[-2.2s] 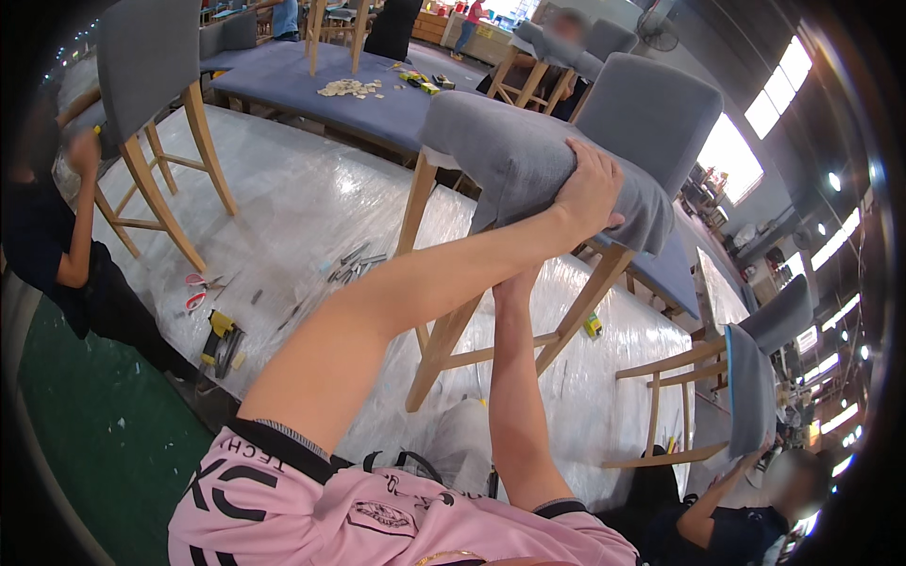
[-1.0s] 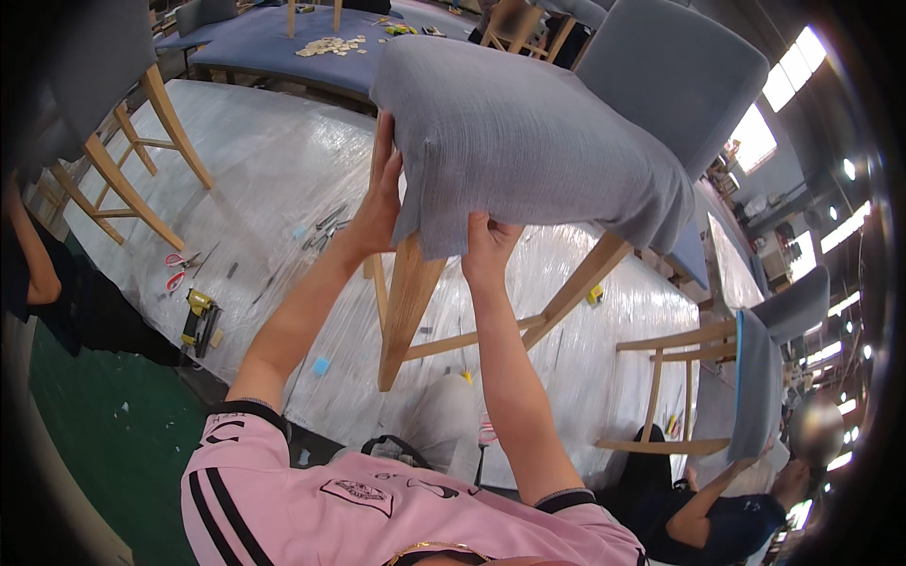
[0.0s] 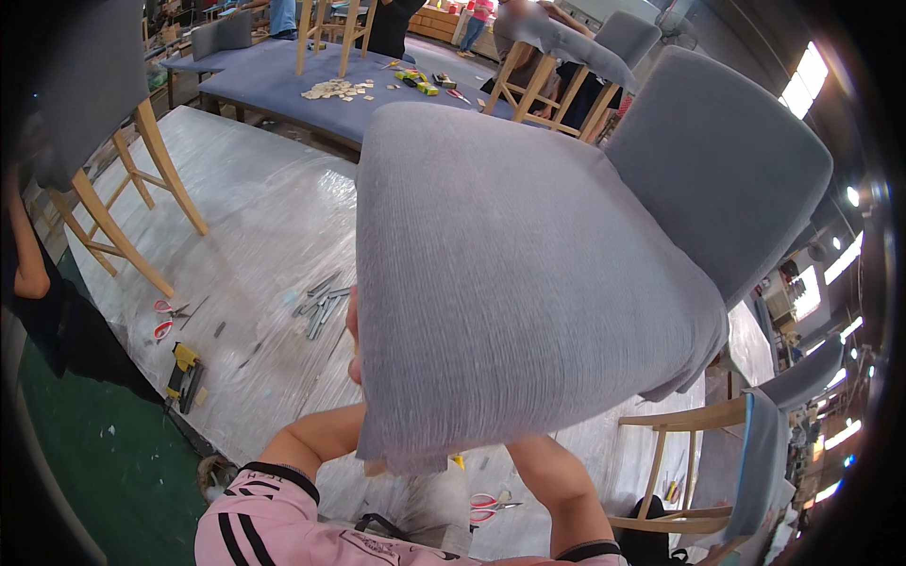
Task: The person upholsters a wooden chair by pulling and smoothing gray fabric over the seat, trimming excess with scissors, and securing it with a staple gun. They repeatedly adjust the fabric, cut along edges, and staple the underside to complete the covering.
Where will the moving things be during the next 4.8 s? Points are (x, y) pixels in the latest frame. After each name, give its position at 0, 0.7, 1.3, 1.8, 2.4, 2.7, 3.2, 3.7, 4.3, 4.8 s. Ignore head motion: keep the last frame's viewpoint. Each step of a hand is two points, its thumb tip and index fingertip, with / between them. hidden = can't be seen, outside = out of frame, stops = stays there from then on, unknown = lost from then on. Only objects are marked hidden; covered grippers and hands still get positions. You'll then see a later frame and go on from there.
yellow and black pneumatic staple gun: hidden hidden (460, 552) (471, 555) outside outside (532, 561) (548, 464) (515, 437) (507, 412)
left hand: (462, 369)/(408, 344) (462, 360)/(420, 329) (438, 374)/(419, 345) (446, 340)/(432, 301) (448, 330)/(439, 285) unknown
right hand: (441, 390)/(445, 368) (494, 519)/(489, 522) (445, 532)/(429, 533) (473, 539)/(458, 530) (523, 559)/(525, 535) (514, 506)/(554, 486) (456, 464)/(495, 438) (487, 424)/(524, 393) (449, 422)/(488, 387) (442, 416)/(468, 382)

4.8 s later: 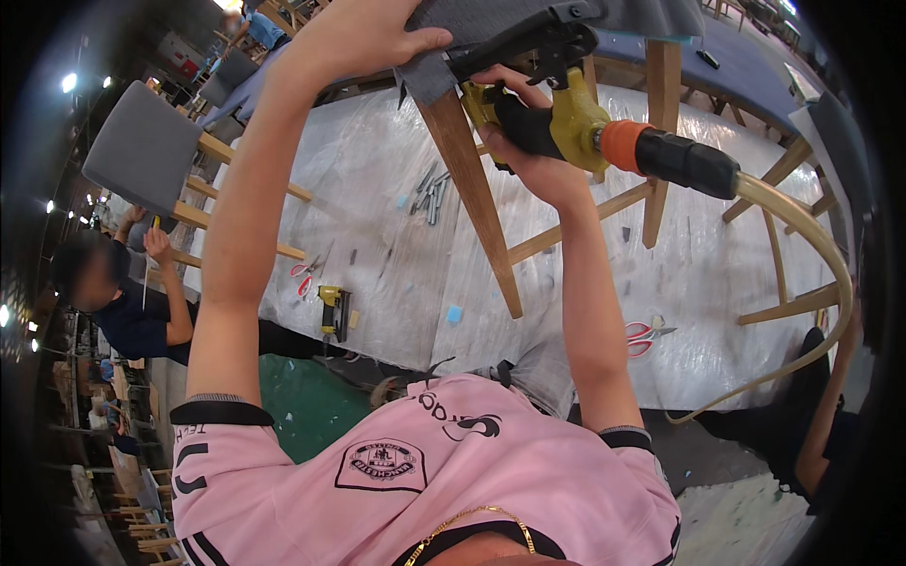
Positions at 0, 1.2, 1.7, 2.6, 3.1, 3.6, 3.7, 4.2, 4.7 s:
yellow and black pneumatic staple gun: (538, 108) (618, 205) (626, 370) (606, 389) stops
red and white scissors: (646, 337) (646, 337) (646, 337) (646, 337) (650, 333) (646, 342) (651, 335) (655, 180) (510, 80)
left hand: (441, 35)/outside (443, 9)/outside (427, 20)/outside (477, 85)/(389, 38) (459, 113)/(377, 59) (469, 117)/(387, 99) (467, 119)/(398, 106) (452, 103)/(474, 122) (455, 107)/(470, 116)
right hand: (489, 130)/(482, 86) (570, 225)/(587, 184) (620, 363)/(626, 357) (631, 324)/(637, 319) (628, 335)/(652, 337) (645, 341)/(662, 343) (653, 335)/(669, 332) (689, 198)/(689, 162) (573, 115)/(580, 73)

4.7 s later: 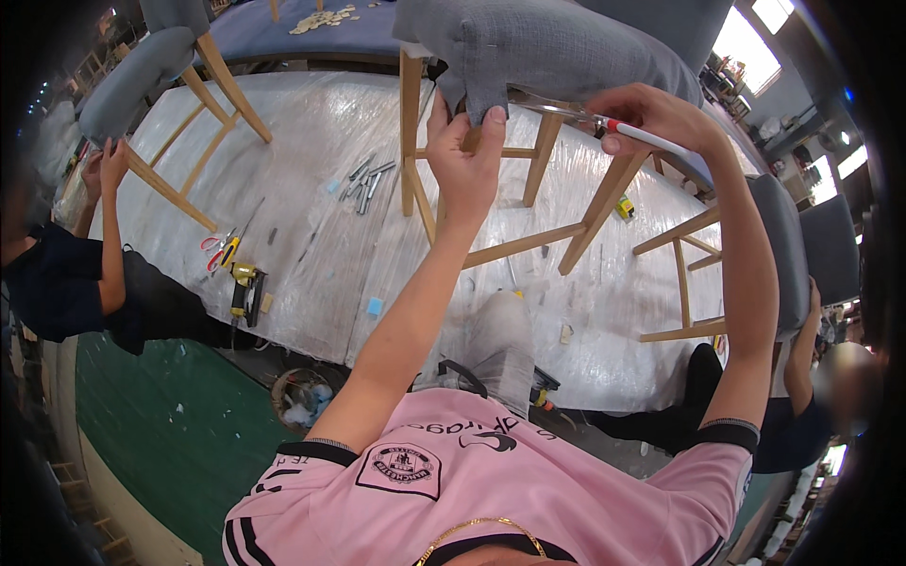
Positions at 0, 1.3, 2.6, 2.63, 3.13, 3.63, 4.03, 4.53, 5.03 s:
red and white scissors: (602, 125) (565, 109) (533, 148) (528, 147) (499, 145) (515, 159) (518, 128) (552, 150) (578, 231)
small gray fabric scrap: hidden hidden hidden hidden hidden (476, 126) (489, 140) (489, 131) (528, 221)
left hand: (497, 113)/(494, 123) (503, 120)/(495, 114) (458, 95)/(479, 106) (459, 96)/(480, 108) (459, 109)/(474, 119) (472, 127)/(475, 135) (487, 143)/(483, 148) (482, 134)/(477, 136) (419, 48)/(366, 30)
right hand: (595, 153)/(587, 118) (567, 147)/(555, 109) (520, 144)/(566, 175) (513, 144)/(569, 178) (475, 142)/(533, 159) (497, 169)/(529, 175) (498, 142)/(507, 113) (514, 148)/(523, 129) (540, 227)/(548, 210)

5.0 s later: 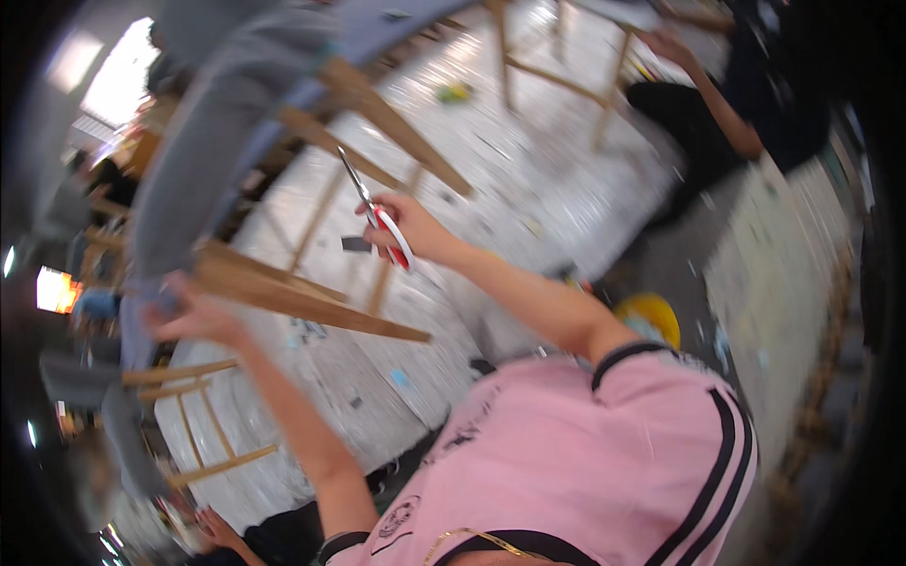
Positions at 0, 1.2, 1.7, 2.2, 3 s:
red and white scissors: (375, 214) (549, 216) (554, 228) stops
yellow-handled screwdriver: (468, 249) (468, 249) (479, 248) (489, 272) (337, 275)
right hand: (365, 238)/(359, 216) (537, 239)/(543, 222) (496, 259)/(499, 251) (507, 288)/(502, 280) (360, 273)/(350, 253)

